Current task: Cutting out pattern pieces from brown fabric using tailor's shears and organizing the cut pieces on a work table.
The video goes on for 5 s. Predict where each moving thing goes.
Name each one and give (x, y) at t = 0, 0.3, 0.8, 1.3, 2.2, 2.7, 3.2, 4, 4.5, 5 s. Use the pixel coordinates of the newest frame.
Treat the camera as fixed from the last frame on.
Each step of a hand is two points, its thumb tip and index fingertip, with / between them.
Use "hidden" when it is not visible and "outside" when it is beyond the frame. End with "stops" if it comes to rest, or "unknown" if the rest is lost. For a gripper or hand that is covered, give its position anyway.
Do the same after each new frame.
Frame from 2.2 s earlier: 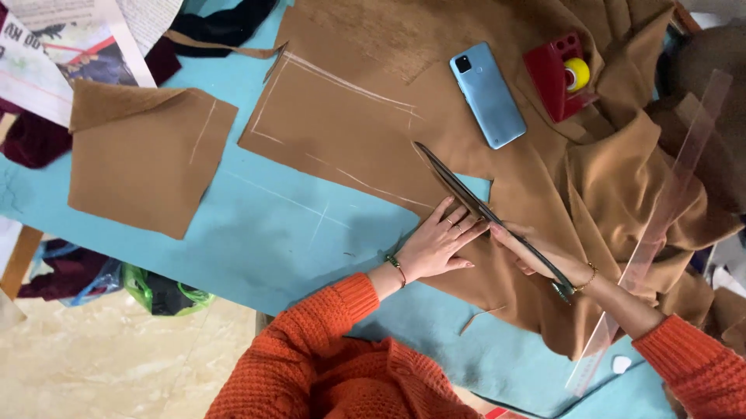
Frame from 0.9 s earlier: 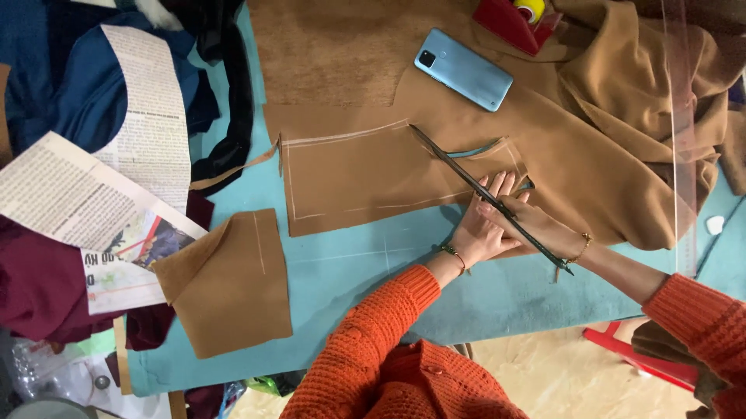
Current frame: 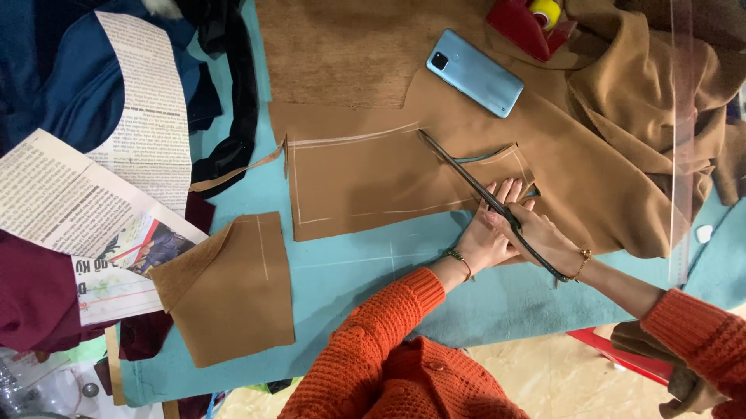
large tailor's shears: (494, 204) (493, 208) (489, 211) (482, 210) (468, 208) (463, 203) (459, 197) (505, 183) (496, 102) (480, 88)
left hand: (529, 246)/(535, 203) (528, 242)/(536, 202) (522, 246)/(534, 208) (428, 167)/(408, 130) (431, 171)/(408, 129) (431, 172)/(406, 130) (432, 171)/(406, 129) (446, 163)/(416, 129) (451, 163)/(426, 128) (452, 165)/(425, 130)
right hand: (489, 217)/(507, 230) (478, 212)/(498, 232) (475, 209)/(490, 235) (478, 221)/(490, 245) (464, 213)/(468, 239) (459, 207)/(461, 237) (455, 202)/(459, 231) (507, 174)/(511, 210) (518, 108)/(493, 108) (501, 99)/(472, 90)

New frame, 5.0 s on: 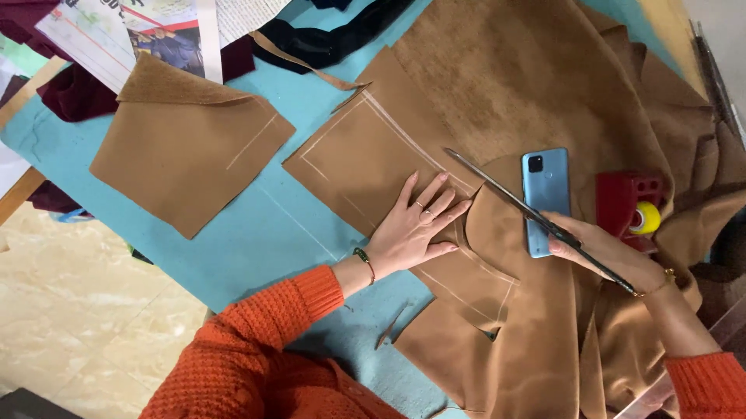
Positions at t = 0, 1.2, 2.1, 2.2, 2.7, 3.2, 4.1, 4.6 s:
large tailor's shears: (539, 219) (514, 205) (488, 184) (490, 184) (471, 172) (466, 165) (458, 167) (496, 265)
right hand: (545, 244)/(530, 214) (513, 221)/(499, 218) (484, 200)/(477, 201) (481, 193)/(481, 200) (463, 184)/(475, 201) (462, 177)/(472, 195) (447, 177)/(455, 192) (482, 297)/(481, 287)

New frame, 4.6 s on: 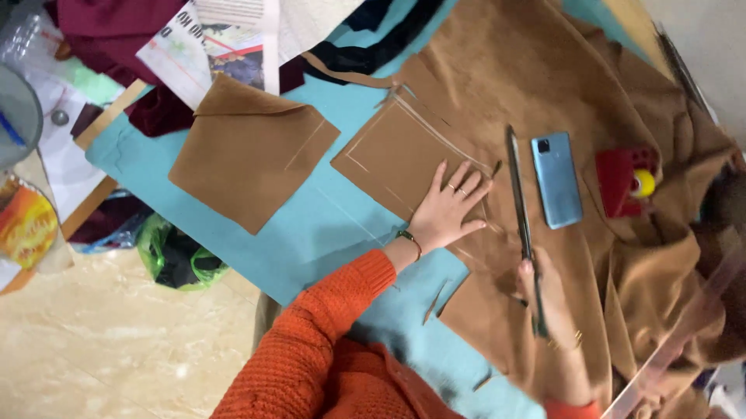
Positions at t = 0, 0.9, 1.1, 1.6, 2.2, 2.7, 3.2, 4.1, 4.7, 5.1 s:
large tailor's shears: (525, 236) (539, 336) (546, 329) (546, 329) (546, 329) (546, 329) (546, 329) (546, 329) outside outside
long brown fabric pattern piece with curved edge and chalk outline: (420, 169) (420, 169) (441, 190) (439, 190) (436, 246) (375, 292) (376, 304) (393, 312) stops
left hand: (485, 227)/(490, 185) (379, 147)/(374, 111) (377, 138)/(365, 106) (381, 137)/(365, 135) (355, 162)/(355, 164) (308, 246)/(304, 228) (344, 285)/(348, 253) (375, 291)/(376, 258) (373, 351)/(392, 341) (380, 395)/(410, 371)
right hand: (520, 260)/(514, 256) (528, 337)/(554, 329) (531, 279)/(552, 274) (521, 264)/(524, 272) (545, 345)/(543, 363) (459, 381)/(462, 382) (458, 387)/(475, 381) (508, 383)/(534, 388) outside outside

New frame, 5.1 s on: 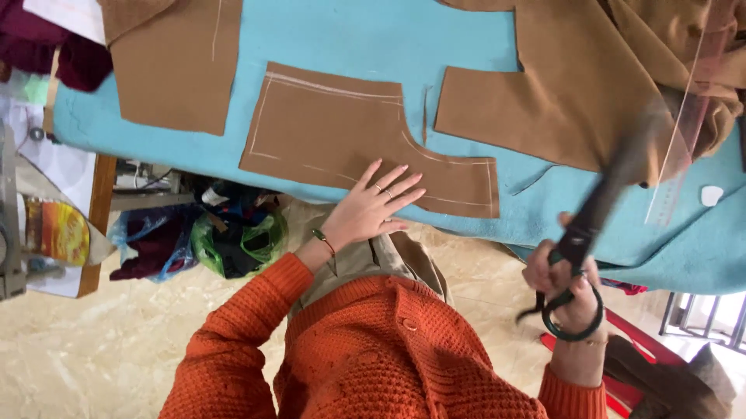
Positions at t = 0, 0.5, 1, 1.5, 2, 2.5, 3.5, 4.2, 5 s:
large tailor's shears: (579, 239) (498, 289) (415, 248) (341, 224) (347, 204) (362, 194) (372, 202) (388, 207) (389, 205)
left hand: (411, 228)/(426, 189) (383, 193)/(405, 196) (361, 189)/(384, 182) (372, 175)/(384, 180) (372, 172)/(385, 180) (371, 172)/(386, 179) (372, 168)/(386, 176) stops
right hand: (574, 277)/(558, 219) (501, 315)/(491, 269) (424, 274)/(388, 223) (336, 222)/(336, 205) (334, 188)/(342, 189) (361, 167)/(364, 174) (369, 183)/(359, 174) (388, 189)/(378, 183) (396, 189)/(380, 179)

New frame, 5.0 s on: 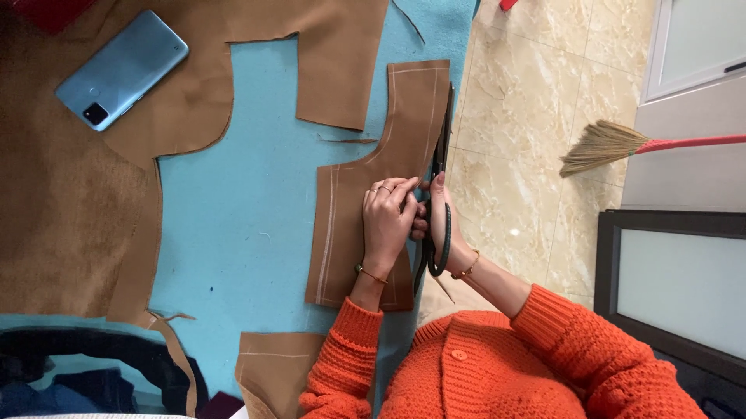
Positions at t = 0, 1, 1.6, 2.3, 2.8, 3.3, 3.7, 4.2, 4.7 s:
large tailor's shears: (438, 177) (456, 172) (490, 180) (491, 134) (517, 59) (490, 114) (494, 142) (493, 170) (514, 150)
long brown fabric pattern piece with curved edge and chalk outline: (379, 170) (379, 170) (379, 170) (380, 201) (379, 197) (384, 203) (391, 209) (379, 206) (385, 197)
left hand: (409, 195)/(418, 181) (419, 196)/(420, 183) (430, 223)/(424, 197) (457, 171)/(424, 156) (464, 95)/(424, 73) (407, 277)/(402, 304) (407, 308)/(393, 320) (396, 220)/(360, 241) (387, 267)/(365, 302)
right hand: (439, 171)/(415, 187) (464, 162)/(434, 174) (495, 186)/(472, 184) (508, 143)/(481, 146) (539, 55)/(499, 74) (519, 108)/(481, 129) (517, 139)/(490, 154) (515, 168)/(519, 166) (535, 144)/(510, 162)

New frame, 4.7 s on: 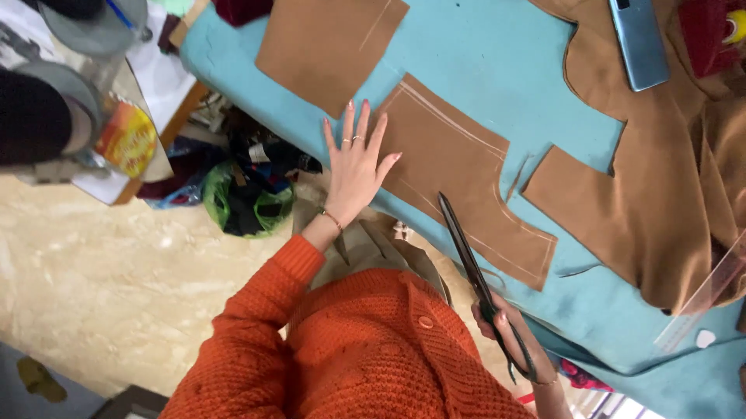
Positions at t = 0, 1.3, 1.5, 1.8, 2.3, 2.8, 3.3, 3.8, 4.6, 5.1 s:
large tailor's shears: (483, 294) (559, 324) (548, 314) (530, 295) (521, 284) (522, 283) (517, 276) (520, 278) (504, 268) (489, 246)
left hand: (400, 152)/(384, 115) (451, 242)/(458, 236) (447, 238)/(452, 232) (441, 237)/(445, 226) (439, 238)/(444, 227) (438, 237)/(443, 226) (431, 231)/(435, 219) (429, 232)/(431, 224) (436, 223)/(430, 225) (433, 226)/(428, 223)
right hand: (494, 309)/(461, 294) (585, 346)/(537, 314) (564, 328)/(532, 301) (551, 310)/(513, 284) (543, 303)/(515, 275) (539, 296)/(508, 278) (534, 288)/(510, 269) (536, 292)/(501, 272) (511, 272)/(497, 281) (501, 255)/(480, 261)

